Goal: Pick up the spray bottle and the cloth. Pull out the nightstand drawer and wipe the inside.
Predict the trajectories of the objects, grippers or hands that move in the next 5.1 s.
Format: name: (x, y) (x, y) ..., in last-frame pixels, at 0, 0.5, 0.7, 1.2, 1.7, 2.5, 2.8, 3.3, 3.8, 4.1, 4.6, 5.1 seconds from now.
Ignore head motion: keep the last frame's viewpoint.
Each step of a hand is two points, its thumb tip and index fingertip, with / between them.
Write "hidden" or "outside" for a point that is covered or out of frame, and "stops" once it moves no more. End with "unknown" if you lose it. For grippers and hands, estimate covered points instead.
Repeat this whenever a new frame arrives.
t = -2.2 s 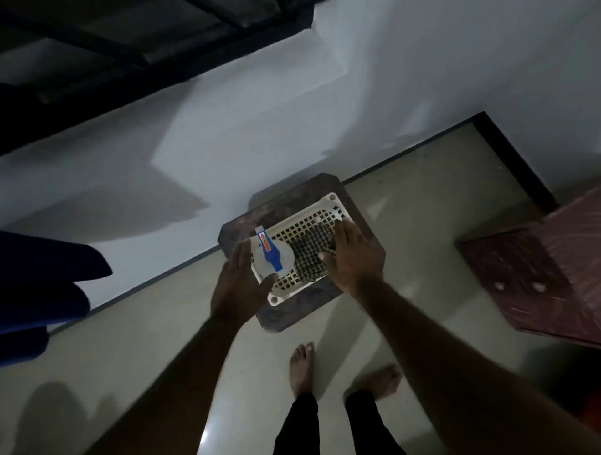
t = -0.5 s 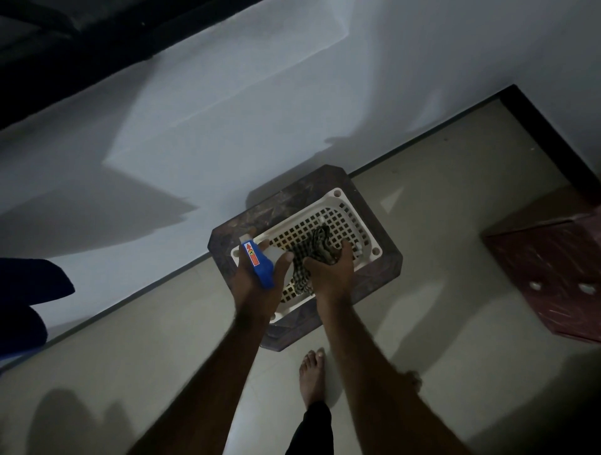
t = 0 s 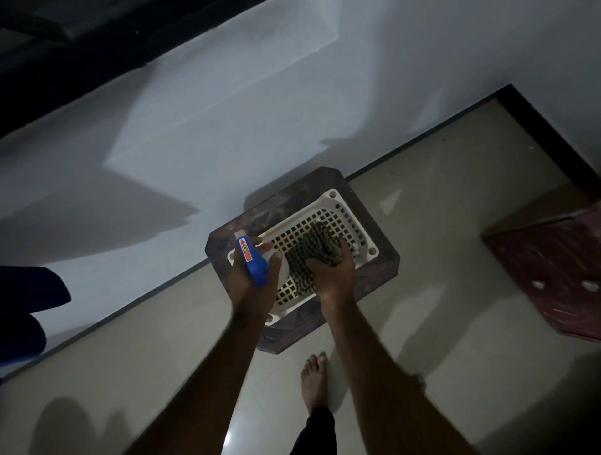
spray bottle with blue trigger head: (255, 265) (302, 275) (365, 284) (589, 301) outside outside outside (571, 242) (561, 235) (565, 241) (581, 258) outside
dark checkered cloth: (314, 253) (386, 273) (445, 294) outside outside outside outside outside (597, 303) (591, 304) (593, 313) outside
left hand: (277, 256)/(259, 247) (332, 278)/(325, 259) (397, 291)/(394, 276) outside outside outside outside (593, 253)/(571, 250) (579, 245)/(556, 242) (581, 253)/(563, 246) (597, 270)/(578, 261) outside/(599, 276)
right hand: (309, 267)/(335, 238) (395, 285)/(401, 250) (452, 307)/(454, 278) outside outside outside outside outside outside outside outside outside

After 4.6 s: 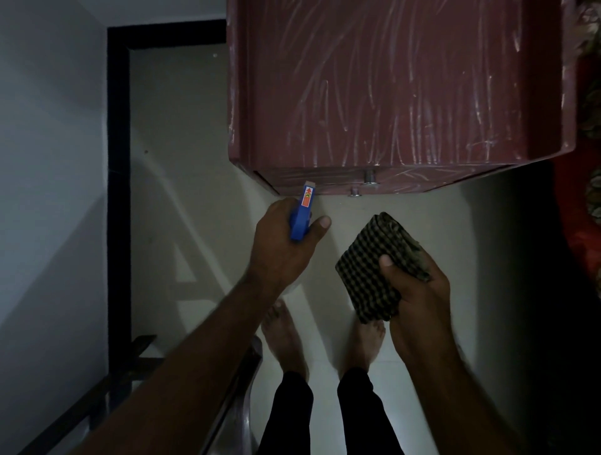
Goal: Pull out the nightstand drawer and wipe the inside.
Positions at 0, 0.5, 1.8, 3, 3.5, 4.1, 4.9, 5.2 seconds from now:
spray bottle with blue trigger head: (301, 219) (335, 216) (430, 207) (234, 229) (219, 209) (201, 188) (220, 205) (244, 204)
dark checkered cloth: (379, 266) (401, 269) (467, 271) (300, 165) (270, 165) (266, 154) (299, 149) (324, 154)
left hand: (327, 217)/(305, 222) (364, 216)/(338, 218) (463, 213)/(418, 216) (261, 211)/(247, 211) (244, 192)/(233, 191) (231, 171)/(220, 169) (253, 189)/(246, 181) (277, 188)/(267, 182)
right hand: (381, 263)/(391, 238) (406, 267)/(415, 239) (471, 266)/(487, 242) (304, 185)/(301, 129) (283, 191)/(268, 143) (272, 183)/(273, 127) (307, 177)/(314, 119) (335, 187)/(331, 133)

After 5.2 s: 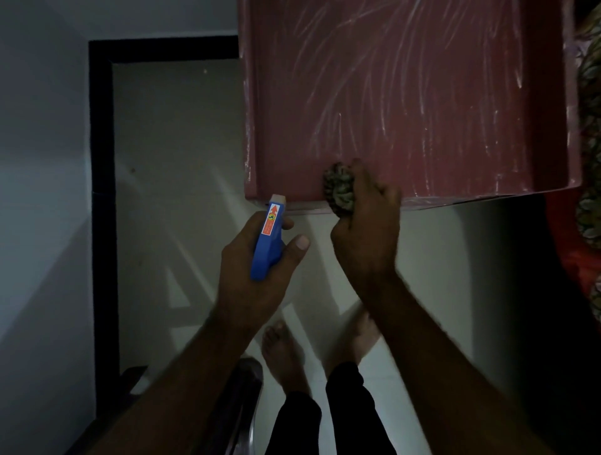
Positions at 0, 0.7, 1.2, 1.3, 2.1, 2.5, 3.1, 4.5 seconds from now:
spray bottle with blue trigger head: (268, 250) (310, 229) (321, 232) (322, 231) (345, 228) (362, 226) (389, 223) (422, 206)
dark checkered cloth: (340, 188) (366, 194) (361, 196) (374, 195) (425, 178) (473, 174) (490, 164) (491, 160)
left hand: (305, 233)/(290, 224) (347, 218)/(331, 209) (357, 222)/(340, 211) (358, 222)/(341, 210) (382, 220)/(365, 211) (400, 219)/(380, 205) (430, 217)/(404, 205) (466, 202)/(426, 214)
right hand: (351, 220)/(348, 167) (384, 222)/(375, 174) (372, 225)/(372, 175) (391, 222)/(397, 169) (417, 209)/(424, 159) (469, 205)/(496, 150) (488, 192)/(503, 142) (491, 208)/(512, 145)

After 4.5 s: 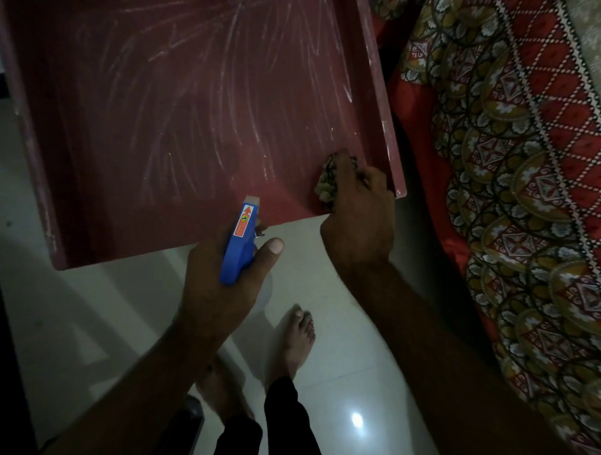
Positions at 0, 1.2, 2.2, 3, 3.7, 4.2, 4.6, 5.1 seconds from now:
spray bottle with blue trigger head: (239, 251) (234, 247) (245, 242) (239, 251) (238, 233) (235, 213) (225, 194) (233, 182)
dark checkered cloth: (332, 179) (347, 185) (344, 151) (323, 177) (321, 151) (318, 124) (323, 156) (335, 141)
left hand: (276, 243)/(254, 254) (272, 238)/(253, 235) (280, 237)/(265, 230) (276, 243)/(254, 240) (275, 229)/(260, 220) (273, 208)/(258, 202) (266, 195)/(251, 189) (273, 177)/(261, 167)
right hand: (343, 225)/(344, 163) (342, 211)/(366, 158) (345, 176)/(366, 117) (336, 206)/(333, 159) (337, 185)/(336, 128) (324, 162)/(333, 109) (328, 188)/(340, 135) (341, 167)/(358, 109)

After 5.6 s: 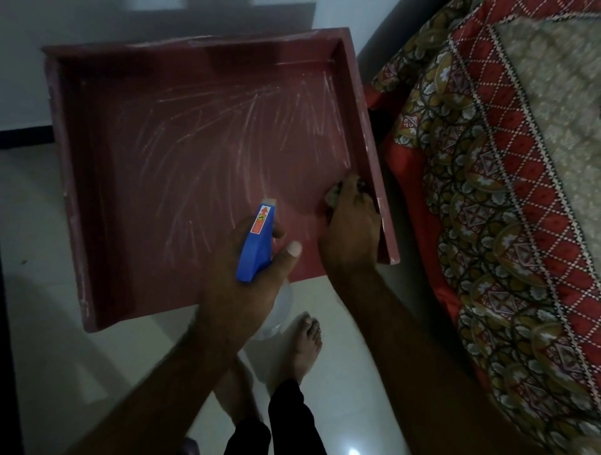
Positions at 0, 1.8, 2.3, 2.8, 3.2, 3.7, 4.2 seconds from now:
spray bottle with blue trigger head: (256, 250) hidden hidden (262, 202) (252, 207) (230, 210) (233, 191)
dark checkered cloth: (338, 195) hidden hidden (314, 203) (316, 204) (318, 182) (315, 169)

